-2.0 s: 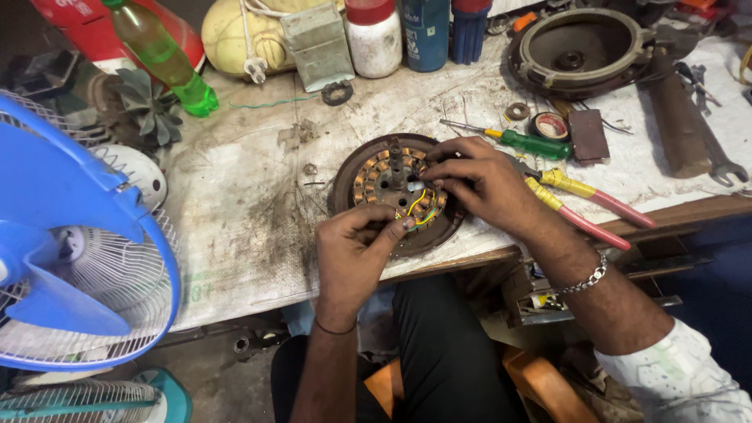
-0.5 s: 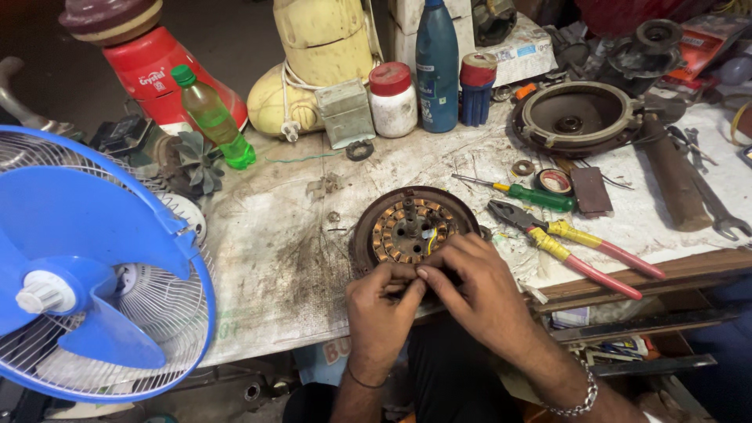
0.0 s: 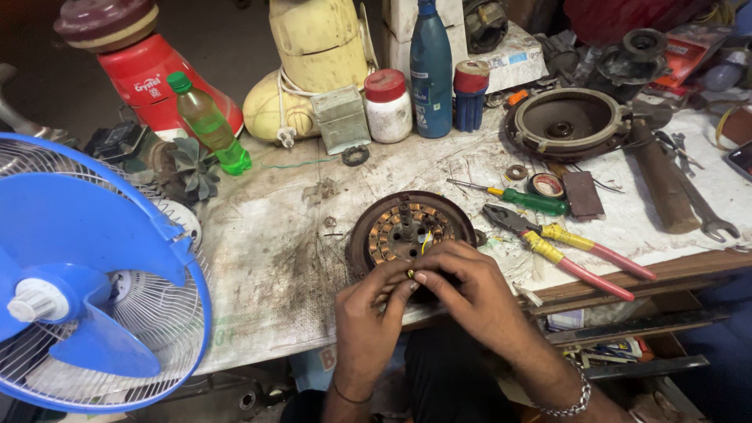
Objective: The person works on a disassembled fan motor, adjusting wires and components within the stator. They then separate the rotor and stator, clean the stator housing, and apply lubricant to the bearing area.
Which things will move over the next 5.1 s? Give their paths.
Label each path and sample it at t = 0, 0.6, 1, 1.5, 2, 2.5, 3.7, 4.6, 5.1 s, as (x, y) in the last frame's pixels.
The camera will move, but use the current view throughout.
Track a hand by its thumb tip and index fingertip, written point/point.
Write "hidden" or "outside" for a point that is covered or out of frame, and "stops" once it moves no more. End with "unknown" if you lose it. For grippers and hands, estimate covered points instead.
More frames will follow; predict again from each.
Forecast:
left hand: (412, 283)/(409, 262) (408, 276)/(405, 269) (408, 273)/(409, 262) (406, 270)/(403, 261) (409, 275)/(409, 255) (415, 286)/(386, 211) (467, 273)/(413, 221) (434, 272)/(411, 225) (446, 273)/(410, 228)
right hand: (419, 278)/(418, 270) (421, 278)/(424, 267) (422, 282)/(426, 272) (420, 287)/(421, 271) (424, 283)/(424, 265) (430, 272)/(430, 260) (443, 240)/(447, 227) stops

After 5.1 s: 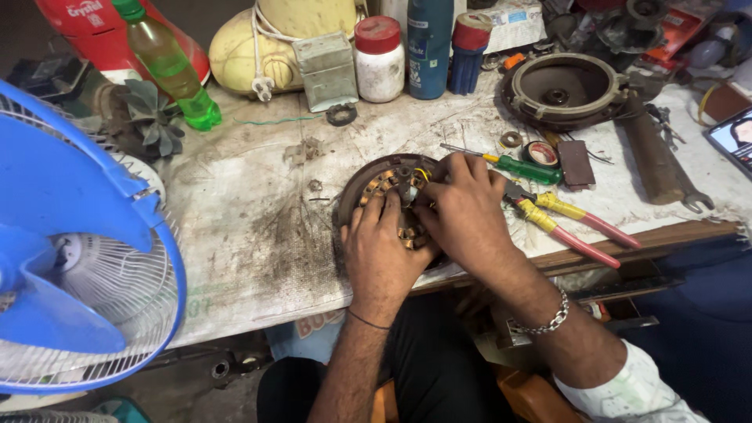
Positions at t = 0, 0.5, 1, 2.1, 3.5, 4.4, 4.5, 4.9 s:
left hand: (429, 242)/(394, 195) (435, 242)/(395, 195) (429, 251)/(390, 182) (423, 254)/(417, 193) (423, 258)/(422, 190) (415, 259)/(411, 185) (417, 258)/(415, 181) (415, 258)/(416, 179)
right hand: (424, 214)/(428, 200) (421, 219)/(424, 201) (423, 216)/(428, 203) (428, 209)/(424, 197) (458, 214)/(423, 188) (419, 221)/(420, 204) (416, 223)/(417, 201) (411, 221)/(412, 206)

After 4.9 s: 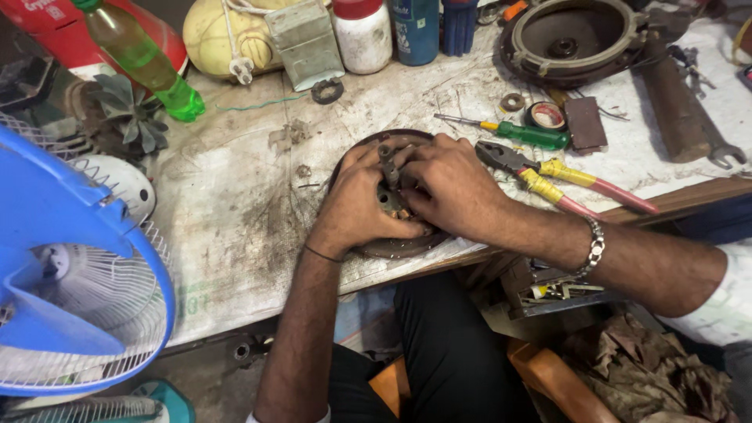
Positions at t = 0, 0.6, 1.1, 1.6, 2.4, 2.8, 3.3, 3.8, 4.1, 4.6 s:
amber-handled screwdriver: (556, 96) (556, 96) (556, 96) (556, 96) hidden hidden hidden (556, 90) (568, 86) (454, 183)
right hand: (412, 197)/(413, 182) (412, 197)/(414, 185) (411, 192)/(409, 181) (408, 195)/(408, 183) (559, 97)/(573, 107) (552, 103)/(566, 96) (554, 99)/(551, 86) (557, 106)/(569, 87) (557, 97)/(566, 76) (445, 192)/(447, 168)

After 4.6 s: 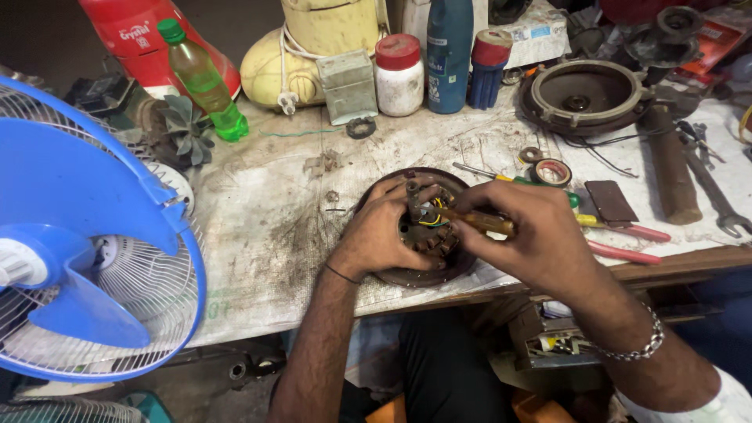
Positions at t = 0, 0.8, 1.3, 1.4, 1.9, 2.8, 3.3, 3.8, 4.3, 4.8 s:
amber-handled screwdriver: (476, 220) (470, 167) (455, 244) (453, 242) (455, 242) (451, 242) (481, 228) (469, 232) (456, 238) (454, 237)
left hand: (435, 268)/(438, 191) (433, 270)/(436, 188) (417, 268)/(428, 190) (414, 268)/(427, 189) (408, 269)/(425, 190) (417, 269)/(428, 191) (422, 271)/(430, 192) stops
right hand: (462, 230)/(466, 208) (457, 177)/(461, 180) (433, 240)/(447, 230) (428, 246)/(440, 234) (440, 258)/(452, 244) (432, 256)/(427, 231) (476, 240)/(469, 223) (453, 241)/(449, 219) (442, 245)/(437, 225) (441, 242)/(440, 222)

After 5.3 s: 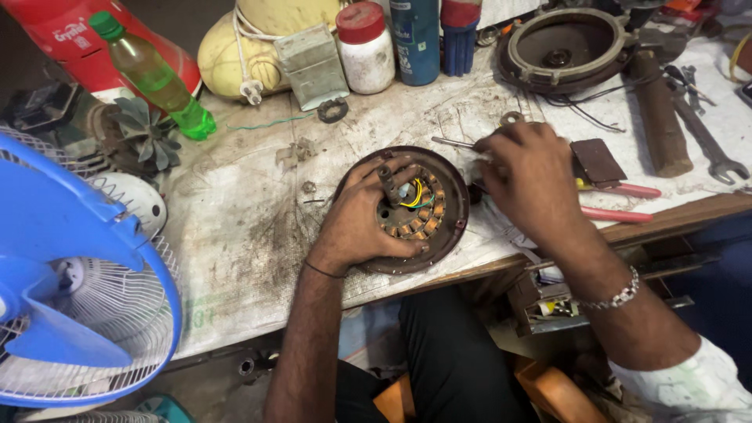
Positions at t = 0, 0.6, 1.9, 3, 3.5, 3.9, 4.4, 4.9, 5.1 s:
amber-handled screwdriver: (491, 157) (510, 166) stops
right hand: (478, 173)/(478, 155) (424, 208)/(419, 192) (414, 216)/(417, 193) (421, 208)/(421, 189) (433, 205)/(420, 189) (442, 188)/(436, 172) (455, 195)/(430, 179) (447, 217)/(422, 198) (431, 225)/(419, 204)

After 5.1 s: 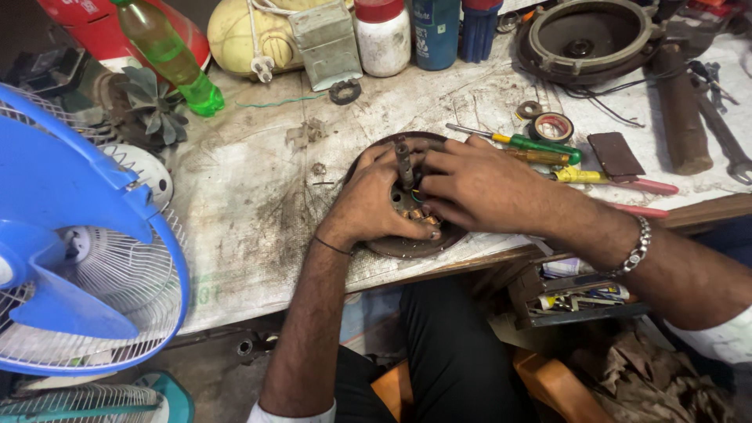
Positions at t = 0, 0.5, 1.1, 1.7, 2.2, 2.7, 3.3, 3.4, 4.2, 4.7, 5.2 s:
left hand: (432, 240)/(435, 160) (421, 236)/(431, 158) (427, 237)/(431, 162) (429, 236)/(433, 158) (432, 237)/(426, 145) (426, 234)/(427, 153) (425, 237)/(427, 152) (425, 236)/(427, 153) (427, 237)/(410, 126) (429, 240)/(412, 128) (424, 243)/(426, 154)
right hand: (437, 214)/(427, 193) (415, 205)/(425, 189) (426, 198)/(423, 180) (424, 200)/(429, 185) (438, 198)/(429, 180) (425, 196)/(424, 182) (425, 198)/(427, 190) (423, 196)/(425, 188) (499, 160)/(500, 146) (437, 184)/(436, 163) (434, 200)/(429, 180)

